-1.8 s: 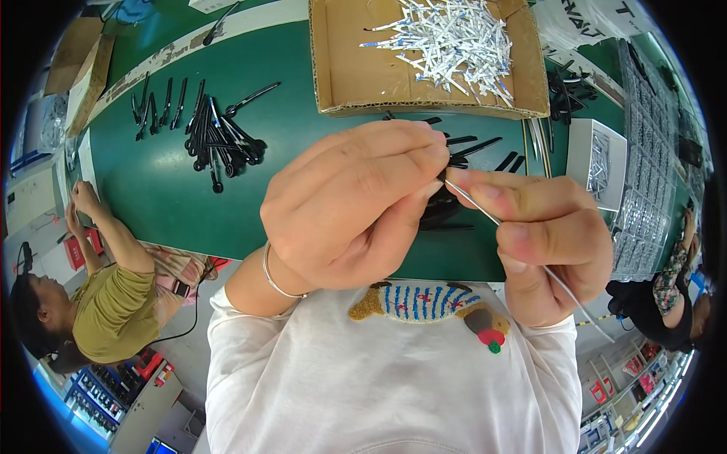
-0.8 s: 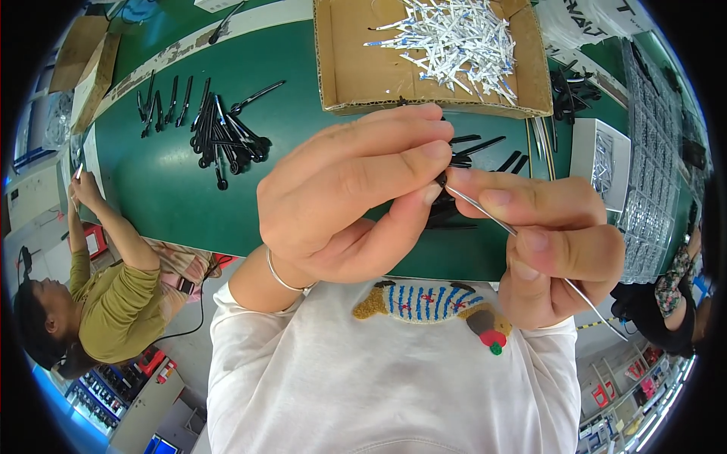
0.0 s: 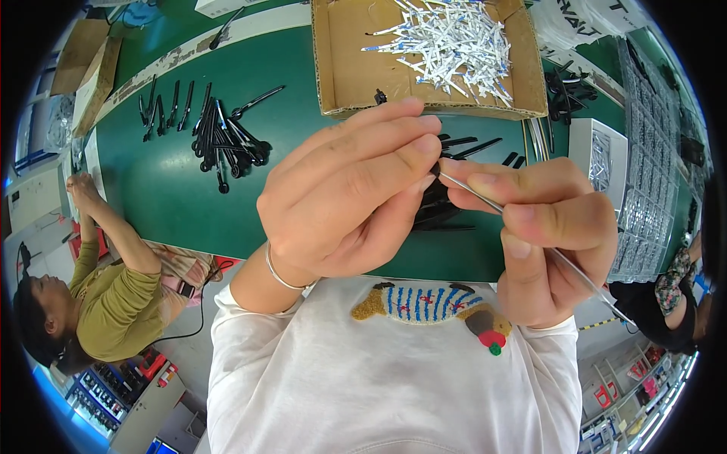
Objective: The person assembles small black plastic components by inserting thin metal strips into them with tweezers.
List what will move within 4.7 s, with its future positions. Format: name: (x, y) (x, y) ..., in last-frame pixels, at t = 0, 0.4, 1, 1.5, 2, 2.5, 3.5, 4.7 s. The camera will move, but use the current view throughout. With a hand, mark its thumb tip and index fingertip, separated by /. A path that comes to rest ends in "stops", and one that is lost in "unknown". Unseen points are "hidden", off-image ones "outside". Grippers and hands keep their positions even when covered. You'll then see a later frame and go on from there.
metal tweezers: (538, 236) (529, 245) (516, 133) (505, 129) (505, 127) (530, 134) (463, 190) (455, 211)
black plastic component: (434, 168) (434, 171) (450, 157) (450, 172) (444, 165) (430, 141) (378, 196) (389, 218)
left hand: (400, 160)/(423, 136) (407, 161)/(428, 142) (437, 173)/(439, 147) (442, 186)/(438, 170) (439, 181)/(437, 168) (408, 130)/(424, 95) (406, 196)/(374, 167) (417, 213)/(398, 198)
right hand: (516, 229)/(514, 209) (504, 231)/(504, 225) (474, 159)/(463, 132) (465, 164)/(464, 148) (454, 158)/(466, 151) (458, 173)/(476, 154) (485, 194)/(485, 181) (473, 212)/(479, 196)

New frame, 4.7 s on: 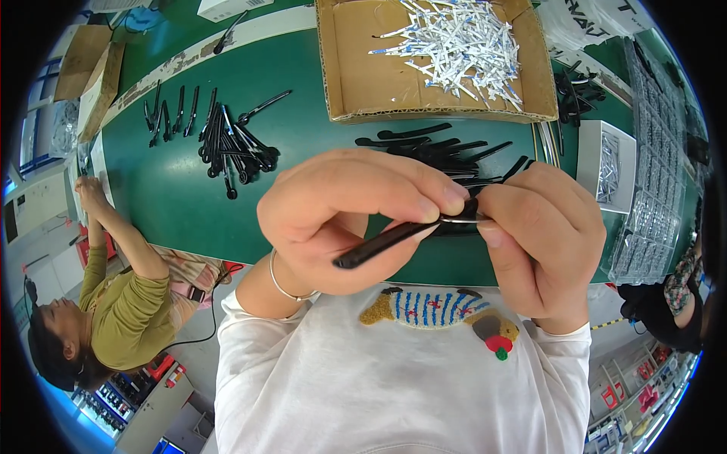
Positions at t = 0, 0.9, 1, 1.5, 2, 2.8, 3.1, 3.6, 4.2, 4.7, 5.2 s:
metal tweezers: (468, 221) (472, 225) (466, 223) (465, 226) (542, 200) (551, 227) (544, 184) (520, 153) (528, 177) (564, 174) (536, 135)
black plastic component: (403, 232) (411, 240) (406, 240) (410, 247) (418, 249) (460, 202) (460, 168) (453, 158) (485, 186) hidden hidden
black plastic component: (265, 104) (265, 104) (265, 104) (265, 104) (265, 104) (265, 104) (265, 104) (265, 104) (265, 104) (346, 111) (455, 137)
white and blue backing strip: hidden hidden hidden hidden hidden hidden hidden hidden hidden (367, 106) (467, 137)
left hand: (431, 226)/(413, 212) (429, 229)/(418, 214) (417, 212)/(426, 210) (425, 215)/(432, 216) (432, 223)/(429, 214) (433, 175)/(444, 162) (442, 192)/(443, 176) (452, 203)/(435, 193) (239, 119)/(236, 99) (336, 124)/(339, 111) (424, 143)/(433, 127)
right hand: (486, 223)/(493, 206) (488, 228)/(500, 208) (486, 231)/(495, 210) (486, 229)/(496, 206) (515, 217)/(520, 201) (448, 202)/(454, 188) (456, 190)/(463, 169) (454, 172)/(448, 155) (484, 188)/(486, 175) (509, 167)/(526, 129) (485, 145)/(483, 122)

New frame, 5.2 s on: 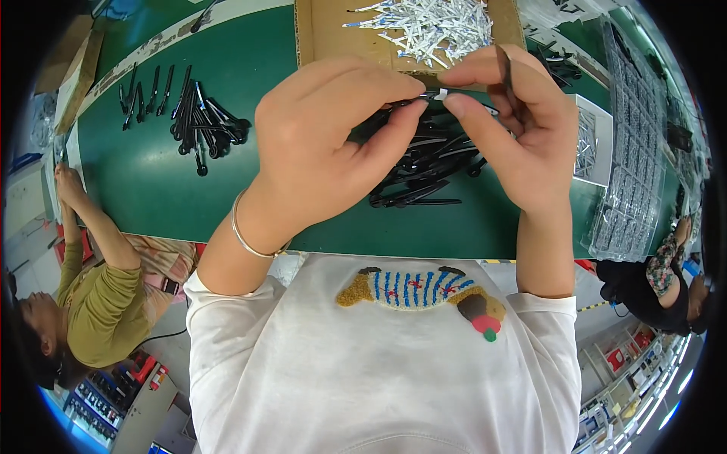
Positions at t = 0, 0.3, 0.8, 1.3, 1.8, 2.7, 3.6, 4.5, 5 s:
metal tweezers: (511, 93) (475, 146) (497, 89) (480, 168) (576, 159) (644, 158) (538, 85) (519, 83) (503, 77)
black plastic component: (429, 98) (427, 103) (429, 110) (418, 91) (368, 33) (383, 41) (427, 74) (429, 88) (427, 90)
thin silver metal strip: hidden hidden hidden hidden hidden hidden (465, 83) (434, 93) (430, 88)
left hand: (398, 101)/(407, 81) (398, 116)/(405, 94) (396, 110)/(404, 100) (384, 97)/(387, 79) (330, 47)/(327, 31) (337, 54)/(342, 26) (391, 89)/(396, 64) unknown
right hand: (460, 105)/(457, 80) (469, 123)/(459, 105) (450, 113)/(446, 101) (466, 94)/(467, 84) (589, 68)/(586, 50) (619, 149)/(619, 143) (482, 84)/(482, 75) (460, 107)/(463, 90) (445, 99)/(462, 70)

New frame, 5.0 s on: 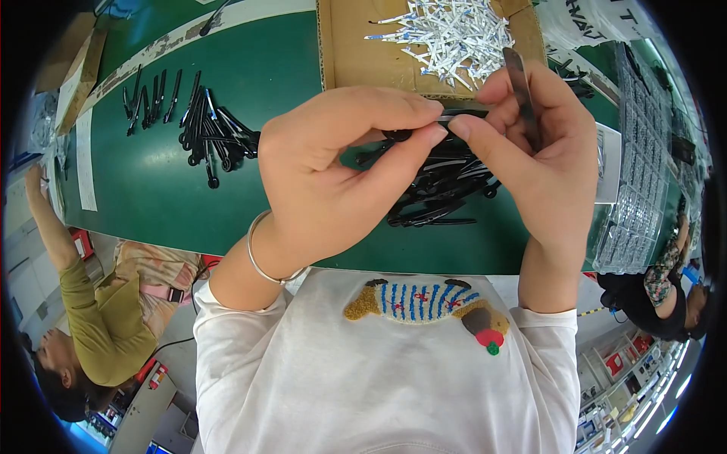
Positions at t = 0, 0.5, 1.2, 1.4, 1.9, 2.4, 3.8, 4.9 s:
metal tweezers: (526, 108) (562, 147) (588, 135) (591, 139) (591, 148) (580, 136) (544, 130) (552, 132)
black plastic component: (445, 117) (445, 118) (470, 142) (472, 148) (465, 151) (465, 145) (465, 150) (468, 157)
thin silver metal strip: (450, 118) (466, 124) (483, 147) (486, 153) (481, 157) (483, 145) hidden hidden
left hand: (415, 135)/(421, 110) (415, 121)/(411, 98) (429, 150)/(446, 125) (432, 157)/(449, 131) (430, 158)/(445, 137) (426, 160)/(441, 137) (437, 176)/(434, 156) (440, 184)/(439, 166)
right hand: (464, 128)/(484, 98) (483, 145)/(501, 112) (539, 147)/(523, 120) (538, 158)/(526, 132) (526, 165)/(524, 141) (528, 151)/(527, 114) (489, 145)/(482, 131) (513, 135)/(478, 108)

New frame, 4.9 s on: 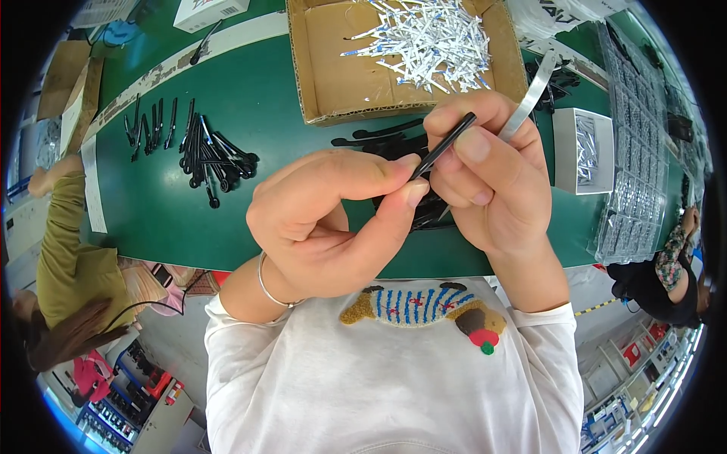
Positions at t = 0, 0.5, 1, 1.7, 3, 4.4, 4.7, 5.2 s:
metal tweezers: (513, 123) (521, 123) (535, 129) (548, 126) (588, 121) (536, 257) (529, 257) (551, 251)
black plastic component: (429, 160) (431, 164) (433, 171) (435, 157) hidden (425, 178) (427, 176) (432, 190)
left hand: (409, 189)/(402, 172) (407, 191)/(400, 174) (407, 195)/(404, 181) (409, 186)/(405, 170) (485, 180)/(478, 166) (398, 178)/(408, 157) (397, 174)/(407, 159) (409, 188)/(421, 164)
right hand: (471, 132)/(431, 110) (478, 142)/(450, 124) (483, 147)/(463, 126) (472, 140)/(470, 131) (541, 125)/(516, 100) (508, 246)/(508, 223) (505, 241)/(503, 229) (523, 254)/(521, 233)

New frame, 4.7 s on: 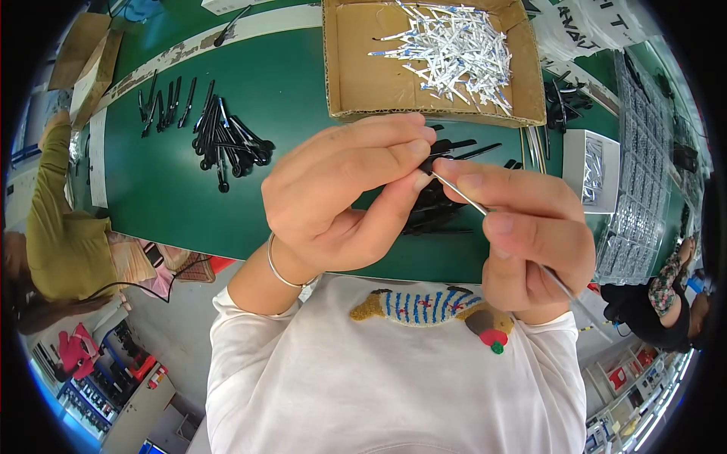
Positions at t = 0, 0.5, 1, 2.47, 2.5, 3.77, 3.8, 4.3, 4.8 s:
metal tweezers: (523, 244) (545, 238) (593, 195) (448, 193) (449, 194) (459, 192) (458, 194) (466, 185) (524, 162)
black plastic component: (427, 166) (432, 178) (418, 174) (390, 197) (392, 197) (407, 209) (408, 210) (401, 214) (445, 170)
left hand: (398, 162)/(410, 147) (409, 175)/(423, 152) (403, 172)/(410, 148) (406, 201)/(400, 175) (406, 202)/(399, 176) (408, 188)/(413, 177) (410, 191)/(411, 178) (403, 185)/(416, 181) (418, 178)/(420, 168)
right hand: (500, 228)/(499, 215) (517, 239)/(516, 220) (539, 166)/(526, 154) (462, 199)/(477, 187) (462, 200)/(478, 186) (474, 200)/(496, 190) (476, 202)/(497, 191) (463, 201)/(495, 190) (465, 170)/(462, 145)

